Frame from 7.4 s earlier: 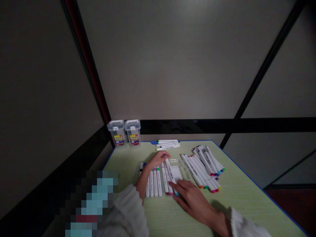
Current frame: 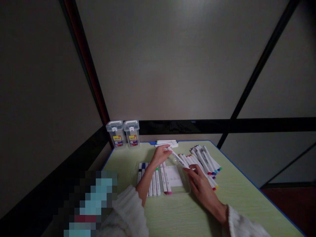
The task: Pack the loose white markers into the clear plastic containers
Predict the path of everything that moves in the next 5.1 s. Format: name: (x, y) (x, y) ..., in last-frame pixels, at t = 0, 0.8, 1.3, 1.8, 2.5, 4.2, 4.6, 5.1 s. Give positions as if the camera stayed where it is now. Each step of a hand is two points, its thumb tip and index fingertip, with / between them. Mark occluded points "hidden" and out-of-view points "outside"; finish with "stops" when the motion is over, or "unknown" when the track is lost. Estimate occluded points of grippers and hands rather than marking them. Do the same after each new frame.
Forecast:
white marker with teal cap: (179, 158) (186, 164) (193, 167) (193, 168) hidden hidden hidden hidden
white marker with yellow cap: (167, 148) (167, 148) (167, 148) (167, 148) (167, 148) hidden (168, 151) (175, 151)
left hand: (172, 152)/(172, 146) (180, 160)/(181, 154) (169, 153)/(171, 150) (164, 153)/(166, 150) (162, 156)/(162, 151) unknown
right hand: (191, 178)/(182, 170) (194, 179)/(182, 168) (202, 179)/(190, 166) (203, 180)/(191, 168) (193, 178)/(183, 168) (187, 183)/(178, 176) stops

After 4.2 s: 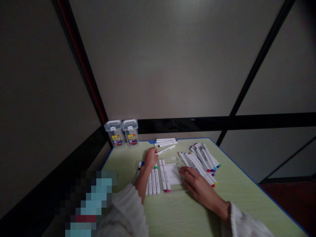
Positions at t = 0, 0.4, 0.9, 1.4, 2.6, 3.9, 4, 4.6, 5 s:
white marker with yellow cap: hidden (168, 149) (174, 149) (186, 155) (196, 160) (182, 159) (180, 160) (176, 165) (175, 167)
right hand: (186, 181)/(178, 174) (186, 181)/(177, 175) (185, 181)/(177, 174) (186, 181)/(177, 168) (186, 179)/(180, 162) (184, 181)/(178, 173) (183, 182)/(177, 174) (181, 187)/(175, 179) (180, 189)/(174, 181)

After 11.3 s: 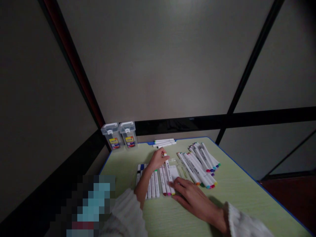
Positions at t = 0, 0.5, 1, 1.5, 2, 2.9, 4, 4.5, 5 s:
white marker with yellow cap: (169, 174) (169, 169) (173, 168) (178, 168) (183, 169) stops
left hand: (170, 157)/(166, 155) (169, 151)/(164, 152) (170, 150)/(164, 151) (175, 153)/(169, 154) (167, 156)/(167, 157) (160, 159)/(165, 160) (160, 155)/(159, 152) unknown
right hand: (174, 196)/(168, 186) (175, 193)/(168, 183) (180, 185)/(175, 176) (184, 179)/(181, 171) (186, 176)/(184, 167) (189, 175)/(187, 167) (189, 177)/(186, 171) (188, 176)/(187, 176) (187, 178)/(184, 177)

